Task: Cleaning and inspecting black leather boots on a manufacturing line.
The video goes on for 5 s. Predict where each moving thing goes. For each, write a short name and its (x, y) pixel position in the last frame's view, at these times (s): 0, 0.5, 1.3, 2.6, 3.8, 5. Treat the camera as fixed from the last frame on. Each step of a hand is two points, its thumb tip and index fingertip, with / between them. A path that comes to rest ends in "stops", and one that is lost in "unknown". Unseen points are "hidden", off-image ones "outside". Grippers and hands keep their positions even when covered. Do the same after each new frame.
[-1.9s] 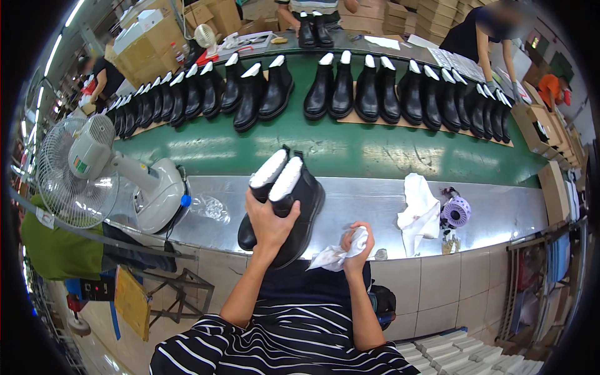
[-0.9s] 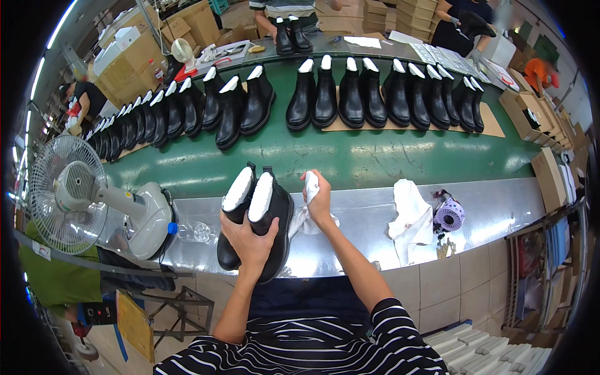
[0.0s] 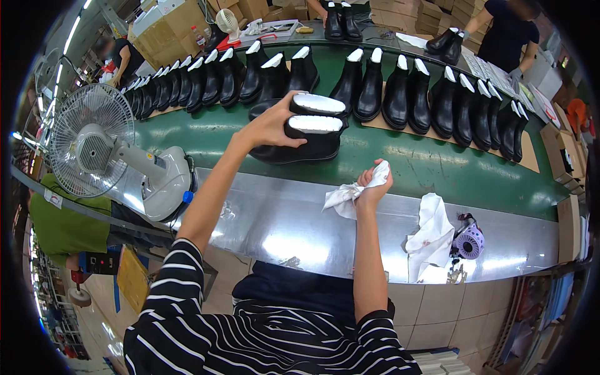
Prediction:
black ankle boot: (272, 82) (272, 82) (272, 82) (241, 103) (219, 75) (320, 216)
black ankle boot: (302, 73) (302, 73) (302, 73) (263, 102) (255, 86) (325, 254)
white wiping cloth: (356, 192) (356, 191) (357, 189) (352, 189) (350, 189) (391, 188)
left hand: (303, 144)/(307, 123) (305, 146)/(309, 128) (308, 71)/(290, 66) (261, 82)/(247, 81) (255, 66)/(233, 70) (328, 262)/(327, 239)
right hand: (384, 164)/(376, 163) (384, 164)/(376, 164) (380, 165)/(373, 165) (374, 162)/(369, 161) (375, 161)/(368, 162) (412, 169)/(405, 163)

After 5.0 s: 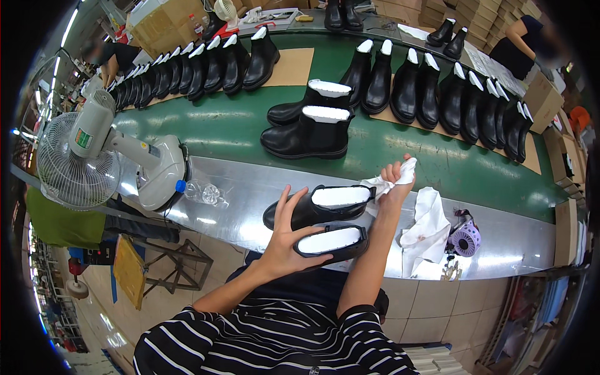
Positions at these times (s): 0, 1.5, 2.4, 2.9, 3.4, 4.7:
pair of black ankle boots: (311, 124) (314, 124) (265, 101) (266, 100) (249, 113) (249, 113)
black ankle boot: (319, 207) (310, 209) (310, 209) (310, 209) (319, 202) (289, 222)
black ankle boot: (323, 247) (307, 252) stops
white wiping cloth: (392, 180) (393, 172) (391, 172) (394, 172) (423, 197) (248, 288)
clear plastic bottle with blue cap: (202, 192) (202, 192) (202, 192) (202, 192) (202, 192) (216, 232)
left hand: (327, 256)/(326, 232) (322, 127)/(318, 89) (271, 77)/(250, 84) (277, 90)/(260, 80) (307, 222)/(306, 187) (223, 232)/(213, 210)
right hand: (413, 162)/(407, 156) (422, 150)/(416, 146) (419, 149)/(412, 144) (424, 148)/(415, 144) (440, 177)/(427, 172) (227, 268)/(229, 222)

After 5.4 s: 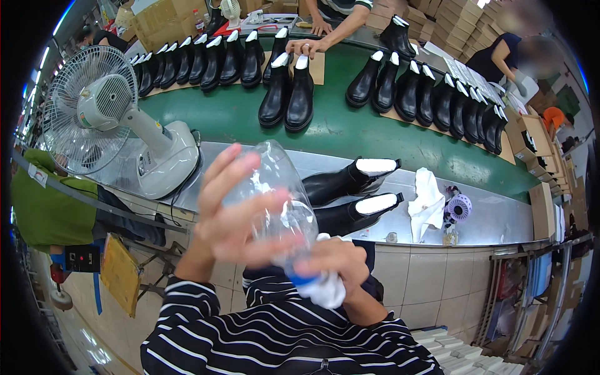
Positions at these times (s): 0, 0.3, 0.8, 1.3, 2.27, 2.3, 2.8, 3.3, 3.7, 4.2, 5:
black ankle boot: (347, 180) (347, 180) (347, 180) (347, 180) (340, 181) (339, 183) (331, 187) (325, 188) (323, 183) (342, 188) (376, 190)
white wiping cloth: (324, 290) (295, 236) (427, 268) (436, 265) (429, 265) (426, 267) (413, 270) (400, 269) (406, 261) (445, 248) (410, 226)
clear plastic bottle with blue cap: (277, 208) (270, 202) (243, 175) (256, 172) stops
left hand: (285, 206)/(303, 228) (283, 211)/(271, 183) (254, 181)/(233, 163) (315, 193)/(307, 165) (332, 222)/(358, 233) (332, 224)/(358, 234) (313, 229)/(346, 242) (308, 232)/(343, 245) (309, 224)/(342, 233) (326, 204)/(351, 186) (373, 219)/(360, 163)
right hand: (294, 279)/(296, 259) (280, 224)/(279, 197) (450, 254)/(437, 235) (456, 246)/(449, 233) (415, 259)/(374, 245) (408, 265)/(372, 246) (384, 271)/(365, 262) (377, 272)/(359, 260) (378, 266)/(358, 254) (431, 246)/(395, 217) (395, 199)/(435, 135)

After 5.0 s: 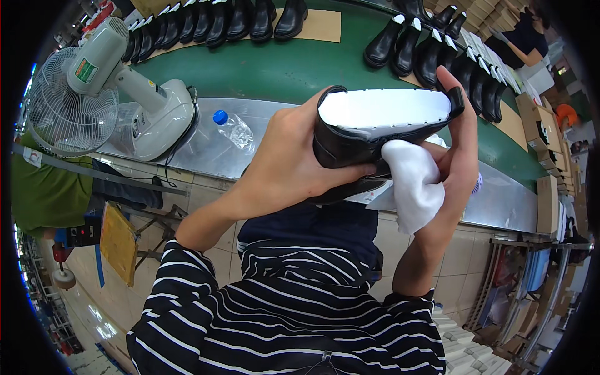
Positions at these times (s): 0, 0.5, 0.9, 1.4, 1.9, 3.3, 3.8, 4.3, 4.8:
black ankle boot: (370, 136) (347, 132) (376, 106) (350, 111) (338, 114) (351, 124) (367, 62) (373, 70) (376, 78)
white wiping cloth: (412, 184) (406, 181) (379, 224) (370, 208) (362, 202) (422, 233) (400, 173) (389, 168) (394, 174)
left hand: (368, 173)/(353, 105) (349, 158)/(337, 102) (368, 155)/(389, 106) (349, 138)/(353, 89) (342, 142)/(340, 93) (361, 132)/(348, 82) (358, 102)/(341, 18) (341, 115)/(329, 61) (344, 120)/(333, 70)
right hand: (395, 148)/(445, 76) (380, 153)/(435, 72) (360, 208)/(366, 157) (350, 198)/(345, 173) (346, 187)/(339, 167) (447, 199)/(407, 166) (398, 116)/(364, 104) (393, 134)/(370, 107) (395, 143)/(373, 114)

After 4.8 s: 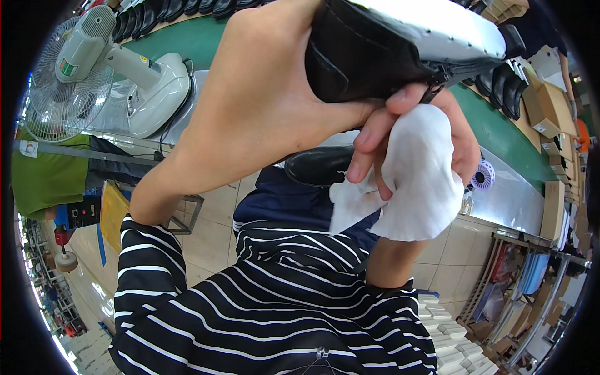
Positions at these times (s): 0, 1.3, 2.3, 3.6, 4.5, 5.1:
black ankle boot: (394, 49) (380, 58) (386, 50) (391, 52) (386, 52) (372, 36)
left hand: (352, 97)/(339, 34) (344, 89)/(339, 35) (357, 90)/(339, 35) (346, 88)/(336, 27) (366, 83)/outside (382, 66)/outside
right hand: (422, 137)/(391, 92) (410, 144)/(384, 68) (423, 139)/(381, 102) (416, 143)/(394, 89) (441, 153)/(392, 107) (430, 135)/(400, 92)

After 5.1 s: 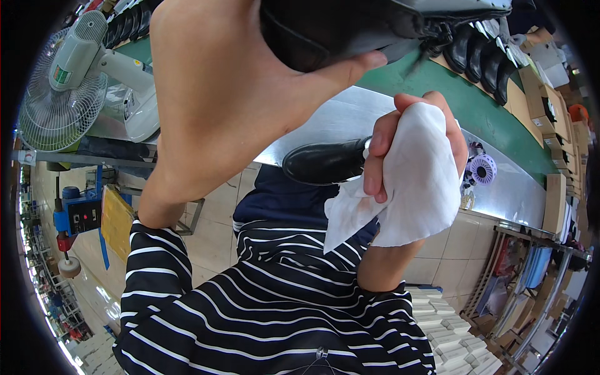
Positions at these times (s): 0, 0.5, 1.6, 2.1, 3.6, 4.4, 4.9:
black ankle boot: (361, 28) (384, 34) (347, 63) (342, 90) (329, 92) stops
black ankle boot: (325, 162) (325, 162) (325, 162) (325, 162) (332, 196) (350, 140) (350, 140)
white wiping cloth: (412, 180) (404, 174) (445, 225) (411, 256) (384, 238) (416, 253) (401, 267)
left hand: (372, 60)/outside (379, 66)/outside (355, 72)/(327, 30) (338, 97)/(329, 63) (329, 215)/(325, 171) (356, 156)/(350, 118) (379, 208)/(370, 196)
right hand: (426, 134)/(393, 87) (399, 111)/(416, 59) (452, 194)/(434, 170) (429, 229)/(419, 232) (371, 216)/(382, 181) (449, 238)/(374, 186) (376, 252)/(355, 202)

